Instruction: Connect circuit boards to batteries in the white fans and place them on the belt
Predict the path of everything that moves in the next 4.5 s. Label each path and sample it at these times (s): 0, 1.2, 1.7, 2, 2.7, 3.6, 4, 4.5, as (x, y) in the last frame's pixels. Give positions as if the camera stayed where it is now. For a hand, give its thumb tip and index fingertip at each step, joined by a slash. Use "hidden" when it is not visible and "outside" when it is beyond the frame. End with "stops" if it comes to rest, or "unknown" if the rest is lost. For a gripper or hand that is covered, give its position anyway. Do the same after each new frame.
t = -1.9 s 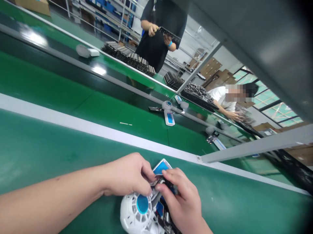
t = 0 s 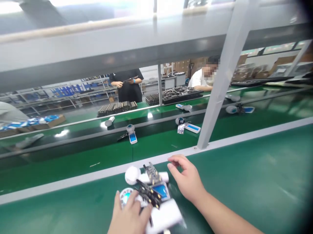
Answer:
white handheld fan with blue battery: (132, 134) (126, 150) (155, 189) (157, 187) (150, 172) (134, 206) (130, 189) (132, 192)
right hand: (170, 164)/(167, 162) (165, 168)/(161, 168) (158, 182)/(159, 184) (161, 178)/(159, 180) (156, 207)/(149, 199) outside/(156, 222) (165, 200)/(163, 196) (157, 214)/(157, 203)

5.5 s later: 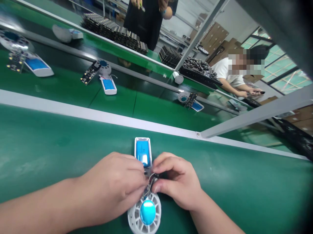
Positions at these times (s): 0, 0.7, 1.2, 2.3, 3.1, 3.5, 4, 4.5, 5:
white handheld fan with blue battery: (106, 77) (106, 77) (63, 52) (140, 116) (213, 135) (172, 168) (178, 170) (158, 179) (148, 181)
left hand: (147, 182)/(138, 194) (146, 165)/(141, 170) (87, 78)/(80, 70) (127, 96)/(118, 98) (157, 133)/(145, 118) (142, 153)/(136, 153) (152, 152)/(152, 156) (152, 174)/(147, 183) (149, 176)/(138, 185)
right hand: (150, 191)/(155, 175) (153, 161)/(155, 153) (157, 147)/(158, 134) (155, 152)/(152, 144) (163, 148)/(158, 151) (156, 176)/(160, 175) (164, 169)/(162, 164) (160, 181)/(156, 170) (158, 184)/(158, 167)

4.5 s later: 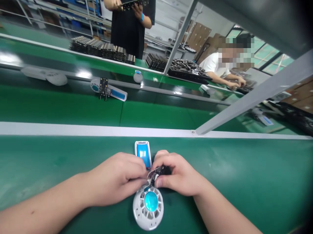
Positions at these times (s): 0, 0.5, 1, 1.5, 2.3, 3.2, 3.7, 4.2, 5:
white handheld fan with blue battery: (147, 185) (141, 188) (139, 188) (138, 187) (142, 180) (64, 71) stops
white handheld fan with blue battery: (108, 90) (108, 90) (108, 90) (108, 90) (108, 90) (108, 90) (3, 72) (68, 115) (149, 168)
left hand: (147, 180)/(143, 190) (145, 183)/(135, 193) (146, 179)/(135, 187) (145, 174)/(147, 180) (140, 183)/(142, 179) (77, 76)/(75, 73) (62, 94)/(61, 92) unknown
right hand: (153, 186)/(151, 176) (153, 190)/(153, 172) (153, 183)/(149, 167) (153, 177)/(152, 162) (153, 167)/(152, 158) unknown

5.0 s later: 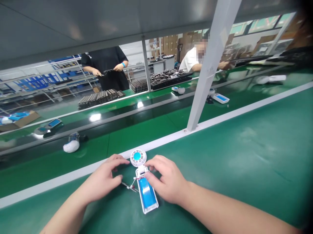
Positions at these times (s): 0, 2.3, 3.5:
white handheld fan with blue battery: (143, 179) (119, 207) (108, 205)
left hand: (121, 176)/(130, 163) (144, 202)/(148, 199) (142, 211)/(138, 229)
right hand: (146, 173)/(144, 168) (155, 193)/(151, 192) (145, 213)/(140, 199)

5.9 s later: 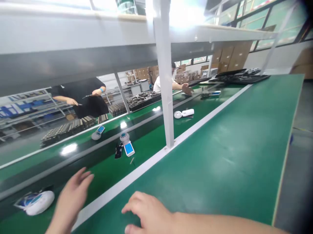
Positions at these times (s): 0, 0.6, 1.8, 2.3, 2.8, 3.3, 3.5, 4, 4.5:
white handheld fan with blue battery: (127, 144) (118, 149) (91, 185) outside outside outside outside outside outside
left hand: (99, 169)/(95, 165) (112, 146)/(112, 148) (101, 193)/(97, 193) outside (110, 233)/outside outside outside outside outside
right hand: outside/(121, 214) (121, 229)/(118, 220) (128, 199)/(126, 190) outside outside outside outside outside outside

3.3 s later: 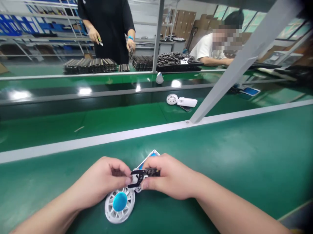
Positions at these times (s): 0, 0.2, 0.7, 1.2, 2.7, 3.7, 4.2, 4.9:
white handheld fan with blue battery: (133, 187) (129, 186) (122, 191) (116, 199) (96, 207) (81, 188) (90, 156) outside
white handheld fan with blue battery: (181, 101) (181, 101) (181, 101) (181, 101) (181, 101) (181, 101) (181, 101) (95, 113)
left hand: (132, 180)/(130, 180) (133, 177)/(135, 182) (134, 185)/(140, 194) (137, 190)/(139, 199) (136, 195)/(135, 206) (134, 191)/(129, 201) (94, 140)/(92, 143) (89, 101)/(86, 104)
right hand: (140, 188)/(143, 181) (141, 192)/(145, 185) (142, 201)/(147, 189) (140, 204)/(145, 193) (136, 210)/(133, 187) (135, 194)/(135, 176) (143, 164)/(142, 144) (141, 164)/(134, 147)

